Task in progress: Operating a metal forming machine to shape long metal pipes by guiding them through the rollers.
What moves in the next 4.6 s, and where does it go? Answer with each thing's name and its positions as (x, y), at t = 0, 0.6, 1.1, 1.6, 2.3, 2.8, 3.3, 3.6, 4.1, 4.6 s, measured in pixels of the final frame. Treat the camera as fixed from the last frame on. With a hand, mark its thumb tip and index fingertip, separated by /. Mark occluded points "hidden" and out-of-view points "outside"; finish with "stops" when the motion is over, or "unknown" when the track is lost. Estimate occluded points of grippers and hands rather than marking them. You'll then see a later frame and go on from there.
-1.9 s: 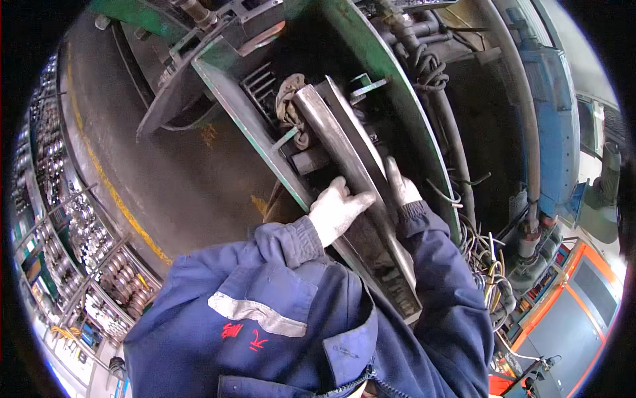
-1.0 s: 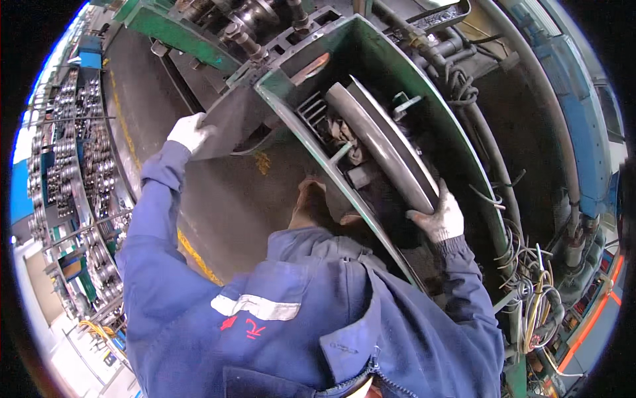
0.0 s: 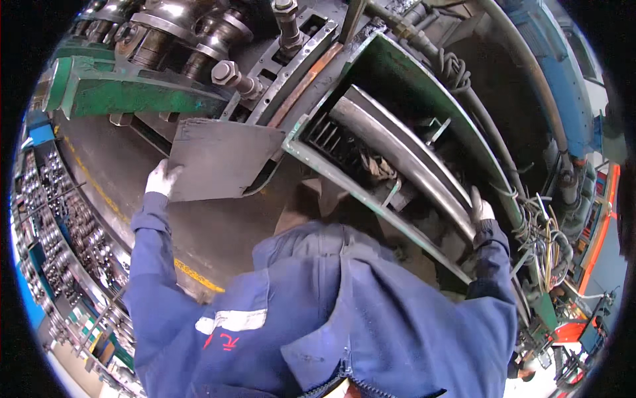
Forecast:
long open-seam steel pipe: (447, 199) (435, 189) (420, 172) (421, 168) (402, 151) (400, 145) (392, 142) (389, 137) (384, 129) (381, 131)
gray rectangular sheet: (221, 159) (222, 155) (240, 162) stops
left hand: (180, 170)/(170, 162) (179, 156)/(165, 145) (188, 166)/(174, 158) (409, 242)/(414, 222) (452, 224)/(463, 179) (446, 213)/(448, 173) (442, 197)/(439, 167) (445, 211)/(448, 174) (437, 200)/(441, 164) (433, 188)/(436, 161)
right hand: (473, 201)/(473, 185) (460, 175)/(459, 187) (456, 174)/(456, 175) (468, 187)/(468, 181) (457, 176)/(457, 172) (473, 189)/(473, 185) (466, 180)/(464, 190) (463, 175)/(462, 183) (460, 165)/(458, 176) (453, 158)/(450, 168)

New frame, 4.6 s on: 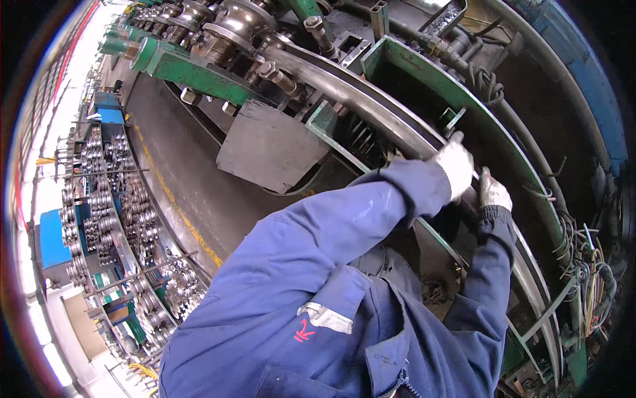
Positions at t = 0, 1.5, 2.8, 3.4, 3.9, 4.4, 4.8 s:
long open-seam steel pipe: (417, 142) (430, 153) (517, 250) stops
left hand: (461, 193)/(464, 165) (388, 225)/(398, 204) (423, 242)/(433, 235) (422, 243)/(443, 237) (430, 231)/(441, 227) (437, 252)/(453, 242) (410, 234)/(420, 223)
right hand: (485, 167)/(486, 183) (466, 192)/(490, 168) (468, 277)/(481, 271) (438, 320)/(448, 318) (428, 340)/(435, 336) (494, 334)/(500, 328) (509, 281)/(510, 275)

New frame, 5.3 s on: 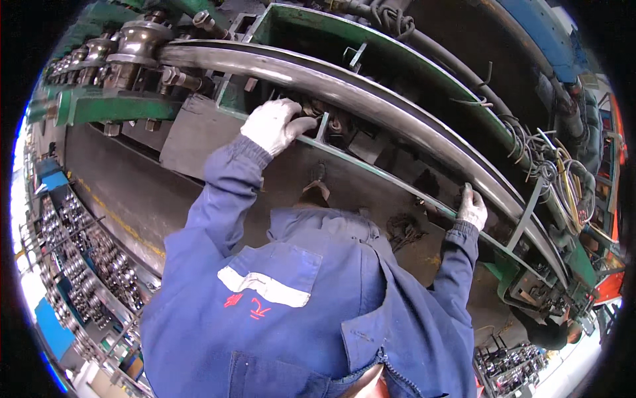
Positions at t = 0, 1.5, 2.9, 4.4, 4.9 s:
long open-seam steel pipe: (393, 117) (393, 117) (393, 117) (393, 117) (351, 122)
left hand: (307, 126)/(300, 110) (321, 140)/(315, 128) (304, 106)/(295, 96) (296, 98)/(295, 96) (298, 100)/(295, 97)
right hand: (469, 184)/(470, 191) (472, 208)/(465, 209) (396, 63)/(407, 52) (395, 55)/(405, 47) (378, 83)/(378, 85)

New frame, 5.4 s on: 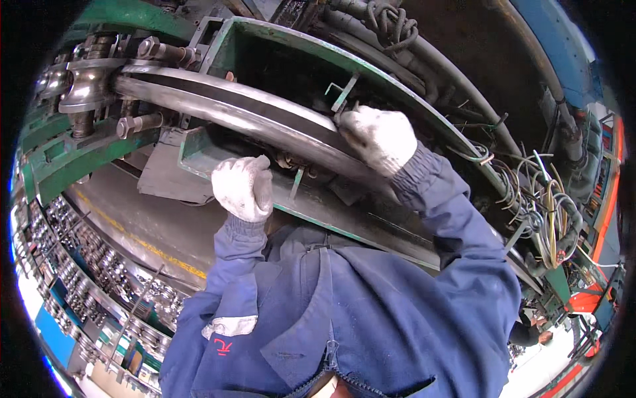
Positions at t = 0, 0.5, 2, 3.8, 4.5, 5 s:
long open-seam steel pipe: (323, 141) (311, 134) (259, 150) (223, 154) stops
gray rectangular sheet: (169, 171) (169, 171) (169, 171) (168, 176) (125, 236) (116, 249)
left hand: (265, 169)/(265, 158) (271, 165)/(265, 159) (240, 234)/(236, 229) (157, 185)/(149, 173) (145, 239)/(142, 234) (132, 246)/(129, 244)
right hand: (347, 131)/(346, 121) (311, 104)/(313, 99) (281, 161)/(280, 135) (248, 169)/(258, 159) (256, 164)/(264, 149) (249, 161)/(259, 147)

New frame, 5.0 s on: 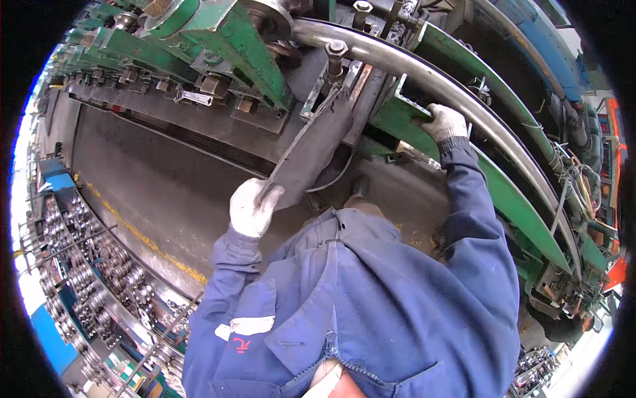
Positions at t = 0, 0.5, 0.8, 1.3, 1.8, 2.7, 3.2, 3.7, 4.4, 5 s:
gray rectangular sheet: (313, 151) (348, 112) (339, 120) (315, 153) (296, 173) (296, 174) (281, 166) (275, 163) stops
left hand: (279, 190)/(275, 187) (329, 146)/(317, 147) (327, 156)/(315, 155) (297, 191)/(288, 185) (256, 204)/(252, 187) (261, 170)/(264, 158) (260, 161)/(251, 130) (206, 101)/(185, 89) (209, 89)/(190, 81) outside

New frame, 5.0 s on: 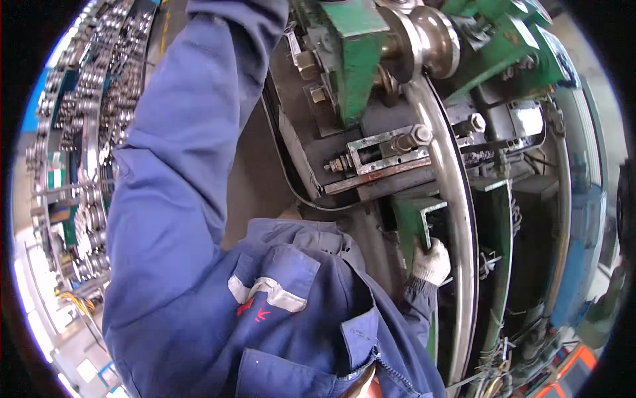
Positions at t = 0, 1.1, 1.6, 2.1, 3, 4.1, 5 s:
right hand: (418, 246)/(432, 242) (426, 254)/(438, 258) (424, 250)/(439, 251) (417, 249)/(430, 244) (410, 254)/(424, 240) stops

